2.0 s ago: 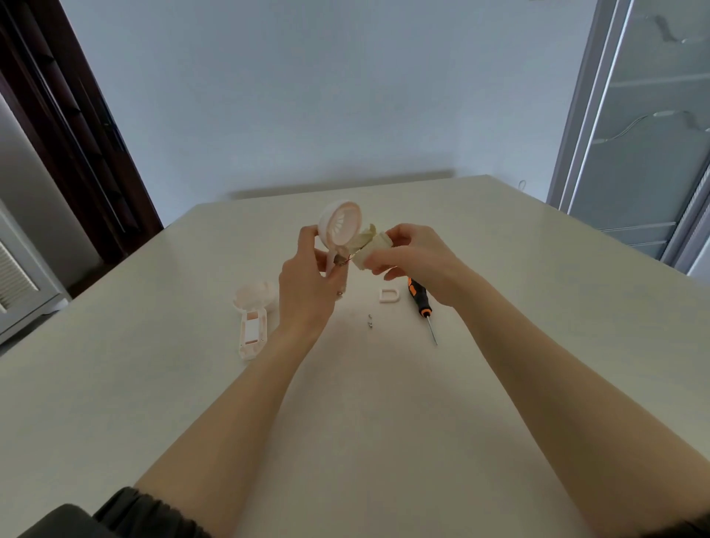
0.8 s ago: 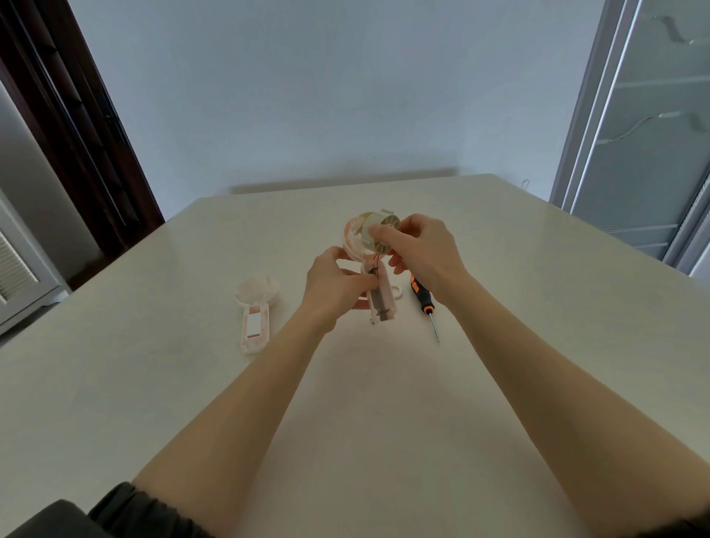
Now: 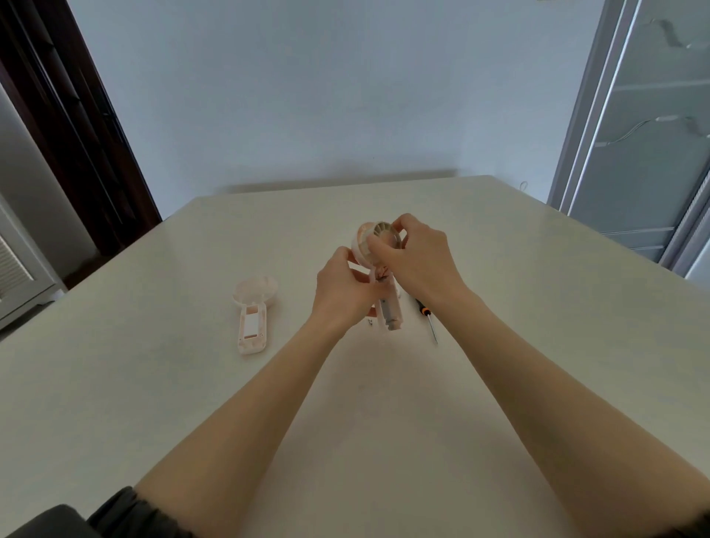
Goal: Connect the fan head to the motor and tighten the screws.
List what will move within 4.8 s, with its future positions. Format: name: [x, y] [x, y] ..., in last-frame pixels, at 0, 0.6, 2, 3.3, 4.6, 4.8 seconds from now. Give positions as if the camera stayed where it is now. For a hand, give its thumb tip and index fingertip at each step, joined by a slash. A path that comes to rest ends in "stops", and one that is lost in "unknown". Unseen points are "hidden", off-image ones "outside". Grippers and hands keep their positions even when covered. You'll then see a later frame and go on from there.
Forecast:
pink handheld fan body: [380, 284] [391, 296] [338, 287] [342, 297] [346, 316] [346, 316]
fan motor with blades: [383, 236] [387, 245] [322, 255] [331, 262] hidden hidden
black and orange screwdriver: [425, 310] [425, 310] [396, 256] [402, 252] [409, 240] [414, 238]
left hand: [389, 284]/[370, 264] [392, 297]/[386, 277] [341, 294]/[339, 285] [343, 302]/[336, 292] [361, 289]/[376, 274] [374, 298]/[379, 281]
right hand: [371, 232]/[385, 235] [370, 236]/[385, 237] [398, 264]/[403, 242] [397, 250]/[407, 241] [405, 241]/[416, 232] [408, 240]/[419, 230]

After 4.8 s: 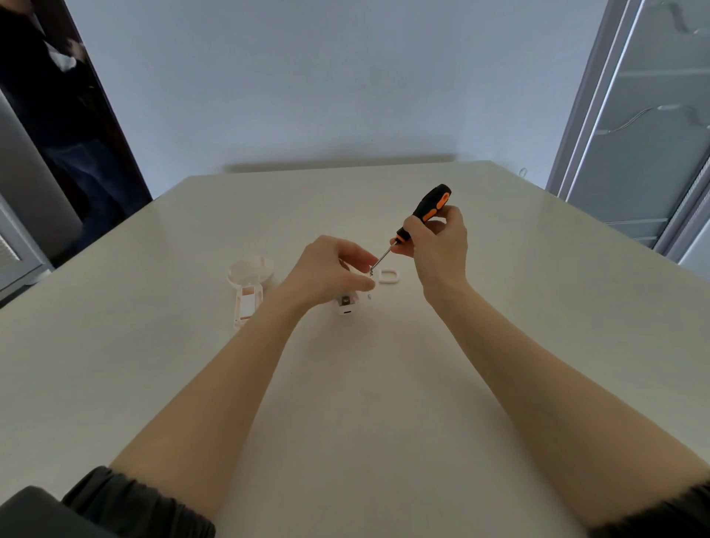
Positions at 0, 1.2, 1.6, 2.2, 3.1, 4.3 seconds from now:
black and orange screwdriver: [418, 217] [419, 222] [423, 220] [439, 206] [419, 196] [356, 221]
left hand: [373, 281]/[379, 264] [386, 288]/[386, 284] [380, 282]/[381, 286] [376, 263]/[375, 251] [374, 260]/[370, 247] [339, 278]/[338, 275]
right hand: [409, 222]/[421, 211] [408, 229]/[421, 218] [410, 226]/[424, 214] [426, 214]/[443, 202] [401, 204]/[418, 200] [345, 234]/[358, 220]

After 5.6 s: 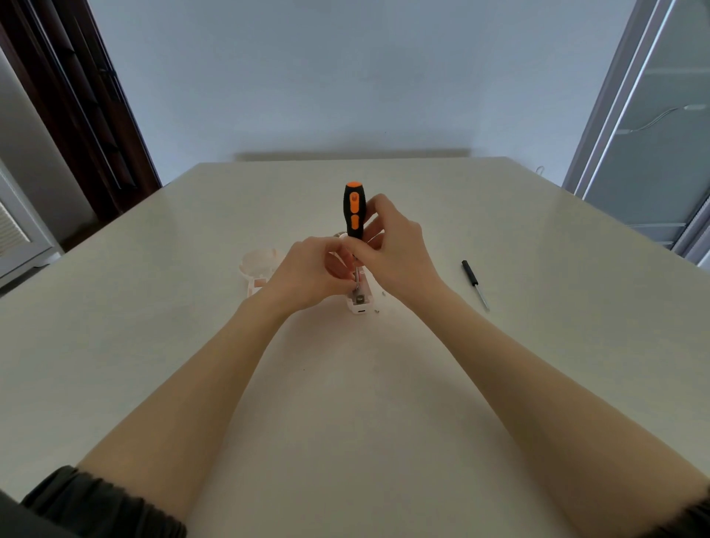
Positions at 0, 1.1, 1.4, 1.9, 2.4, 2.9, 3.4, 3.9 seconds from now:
left hand: [351, 285]/[354, 271] [360, 279]/[355, 277] [360, 278]/[357, 276] [360, 274]/[361, 275] stops
right hand: [350, 236]/[358, 221] [353, 220]/[349, 194] [359, 219]/[358, 196] [359, 222]/[368, 197] [353, 226]/[365, 196] [355, 232]/[347, 209] [346, 225]/[369, 215] [358, 223]/[349, 196]

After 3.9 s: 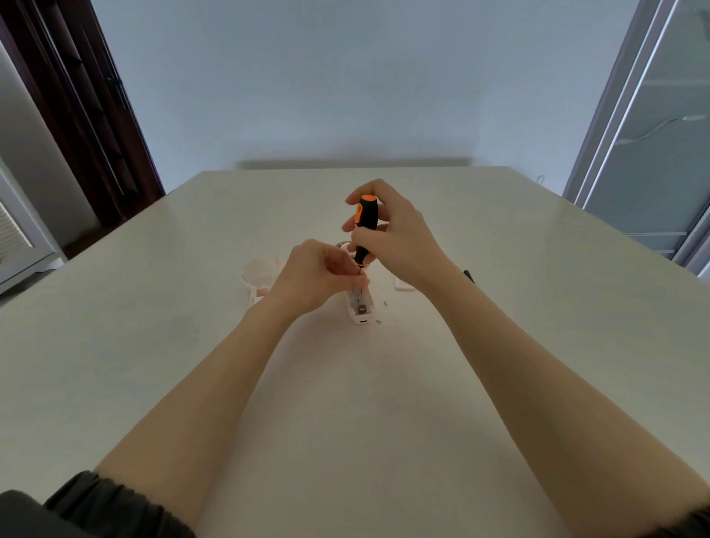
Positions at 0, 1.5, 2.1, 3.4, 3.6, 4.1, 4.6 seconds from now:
left hand: [364, 280]/[362, 277] [364, 280]/[365, 276] [362, 279]/[361, 275] [367, 270]/[368, 263] [365, 275]/[366, 271] [362, 279]/[360, 277] [366, 277]/[364, 270]
right hand: [360, 234]/[351, 207] [344, 237]/[362, 213] [353, 231]/[338, 191] [357, 219]/[340, 204] [348, 221]/[344, 206] [346, 212]/[335, 199] [336, 223]/[347, 208]

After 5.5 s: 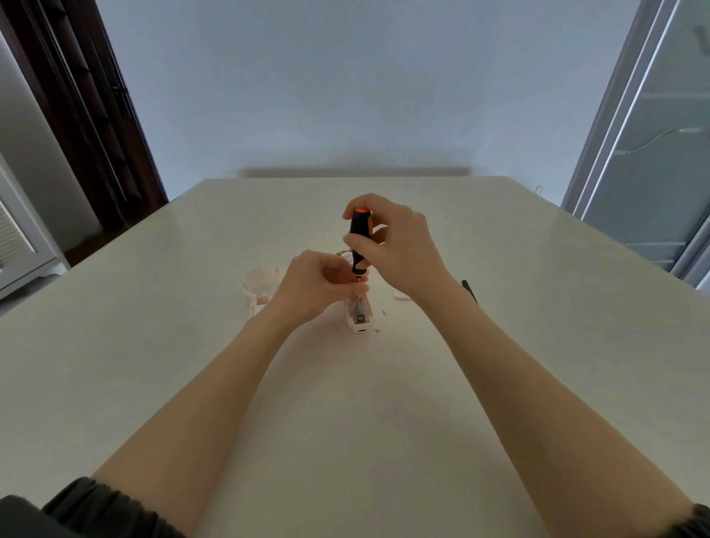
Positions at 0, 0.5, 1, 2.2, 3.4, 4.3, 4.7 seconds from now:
left hand: [365, 287]/[363, 282] [364, 274]/[365, 269] [369, 271]/[370, 269] [370, 270]/[366, 261] [370, 273]/[366, 260] [372, 271]/[365, 263] [365, 274]/[361, 269]
right hand: [350, 235]/[346, 219] [337, 231]/[349, 222] [352, 232]/[347, 214] [348, 236]/[351, 216] [348, 237]/[371, 222] [349, 230]/[368, 216] [342, 232]/[363, 217]

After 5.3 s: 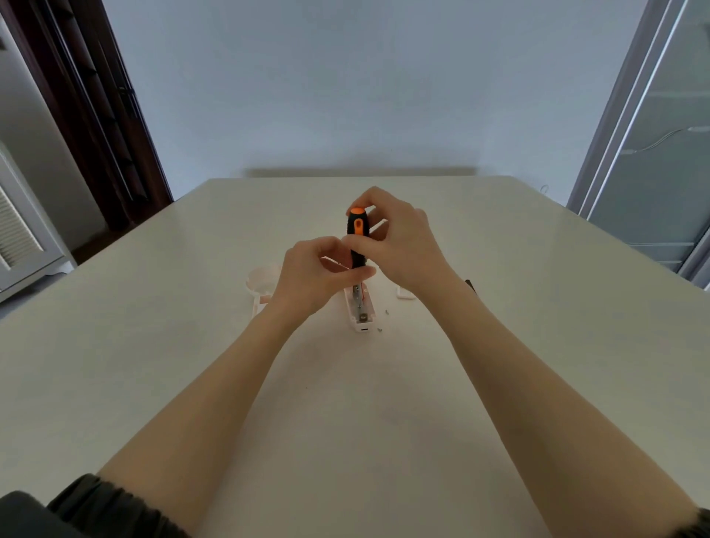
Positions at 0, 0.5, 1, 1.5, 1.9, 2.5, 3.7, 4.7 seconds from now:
right hand: [347, 238]/[349, 216] [342, 232]/[356, 217] [352, 229]/[356, 212] [347, 230]/[347, 209] [358, 240]/[346, 213] [346, 238]/[352, 214] [362, 232]/[344, 208] [351, 232]/[337, 209]

